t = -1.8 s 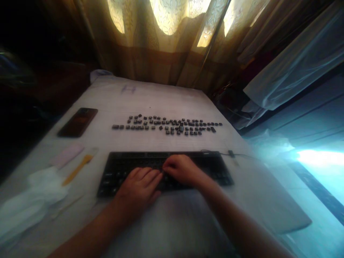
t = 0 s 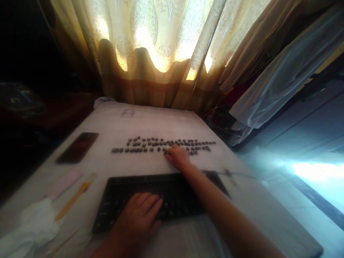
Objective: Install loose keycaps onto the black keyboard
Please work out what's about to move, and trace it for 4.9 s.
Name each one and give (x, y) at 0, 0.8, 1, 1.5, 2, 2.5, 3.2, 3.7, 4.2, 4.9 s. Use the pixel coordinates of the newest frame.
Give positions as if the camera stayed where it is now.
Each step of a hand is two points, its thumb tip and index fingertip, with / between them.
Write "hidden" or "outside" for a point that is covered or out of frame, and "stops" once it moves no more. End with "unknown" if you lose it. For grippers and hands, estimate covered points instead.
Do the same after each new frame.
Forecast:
left hand: (156, 215)/(163, 202) (159, 216)/(163, 203) (161, 218)/(167, 201) (162, 219)/(167, 201) (163, 217)/(167, 201) (163, 217)/(167, 202) (162, 215)/(166, 202) (162, 215)/(166, 201) (159, 216)/(166, 202) (159, 215)/(166, 202)
right hand: (167, 155)/(166, 154) (173, 199)/(170, 195) (172, 199)/(169, 195) (173, 196)/(167, 196) (172, 196)/(168, 199) (176, 189)/(171, 190) (181, 165)/(177, 165) (172, 156)/(170, 153) (170, 156)/(169, 154) (173, 159)/(171, 157)

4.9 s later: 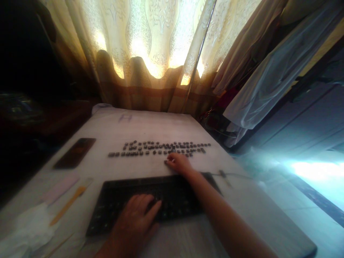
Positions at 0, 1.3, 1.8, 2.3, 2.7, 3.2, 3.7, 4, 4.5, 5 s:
left hand: (153, 217)/(160, 203) (163, 220)/(168, 201) (162, 218)/(167, 201) (162, 218)/(167, 202) (162, 218)/(168, 202) stops
right hand: (168, 162)/(167, 160) (170, 201)/(165, 198) (170, 200)/(165, 197) (169, 199)/(166, 198) (170, 199)/(167, 200) (173, 194)/(167, 195) (183, 186)/(178, 187) (184, 180)/(179, 181) (184, 176)/(180, 177) (185, 174)/(181, 175)

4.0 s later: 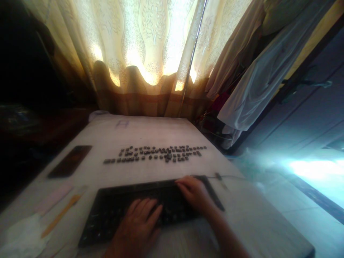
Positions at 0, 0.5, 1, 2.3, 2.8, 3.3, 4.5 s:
left hand: (155, 222)/(162, 208) (157, 223)/(162, 208) (157, 222)/(164, 209) (157, 223)/(163, 210) (154, 221)/(162, 208) (157, 223)/(163, 208) (162, 219)/(167, 206)
right hand: (179, 185)/(174, 185) (180, 181)/(176, 182) (180, 178)/(176, 179) (169, 216)/(162, 213) (174, 206)/(168, 203) (173, 201)/(169, 199) (171, 203)/(167, 203)

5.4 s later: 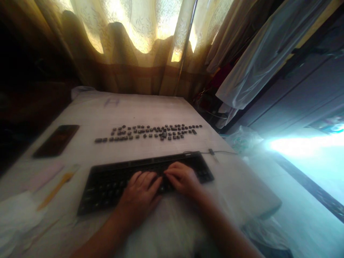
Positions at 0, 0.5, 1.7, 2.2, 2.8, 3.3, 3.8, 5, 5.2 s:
wire keycap puller with dark handle: (211, 152) (211, 152) (209, 153) (184, 154) (170, 165) (168, 171) (171, 171) (174, 170) (192, 152)
left hand: (158, 191)/(161, 179) (154, 193)/(157, 182) (156, 183)/(157, 173) (157, 188)/(157, 174) (157, 189)/(157, 174) (157, 190)/(158, 175) (158, 190)/(158, 175) (154, 183)/(155, 181) (151, 183)/(152, 179)
right hand: (168, 174)/(163, 175) (167, 177)/(162, 175) (212, 158)/(209, 158) (173, 164)/(175, 162) (164, 173)/(165, 170) (161, 175)/(163, 173) (163, 174)/(164, 173) (160, 178)/(162, 178) (186, 158)/(183, 157)

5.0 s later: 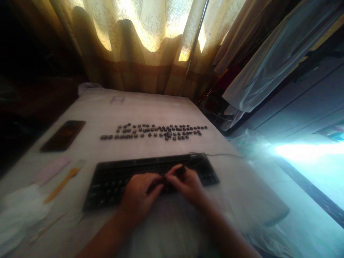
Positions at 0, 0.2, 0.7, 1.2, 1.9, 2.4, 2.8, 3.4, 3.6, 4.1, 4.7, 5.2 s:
wire keycap puller with dark handle: (181, 171) (199, 153) (213, 152) stops
small black keycap: (167, 138) (167, 138) (167, 138) (166, 139) (166, 140) (172, 149) (175, 149) (175, 149) (175, 148) hidden hidden hidden
left hand: (159, 182)/(160, 180) (156, 183)/(157, 178) (142, 173)/(143, 170) (136, 174)/(139, 171) (136, 175)/(138, 172) (137, 174)/(139, 170) (138, 174)/(139, 169) (141, 173)/(143, 168) (150, 182)/(156, 177) (159, 192)/(166, 188) (162, 196)/(169, 184) (166, 200)/(171, 182)
right hand: (166, 178)/(168, 178) (191, 159)/(188, 158) (212, 153)/(213, 155) (167, 139)/(165, 137) (167, 141)/(166, 141) (172, 148)/(171, 149) (170, 151)/(169, 150) (171, 151)/(169, 150) (174, 151)/(172, 149) (173, 177)/(169, 173) (170, 177)/(167, 176) (169, 177)/(166, 178)

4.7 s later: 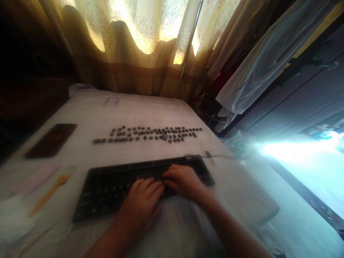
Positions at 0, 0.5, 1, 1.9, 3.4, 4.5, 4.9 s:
left hand: (157, 202)/(165, 189) (162, 206)/(167, 188) (160, 200)/(163, 189) (135, 182)/(135, 179) (154, 191)/(155, 179) (151, 190)/(155, 182) (151, 191)/(155, 183)
right hand: (166, 182)/(162, 181) (165, 182)/(162, 183) (174, 180)/(166, 177) (186, 172)/(179, 171) (175, 179)/(172, 177) (182, 182)/(177, 183) (182, 184)/(175, 182)

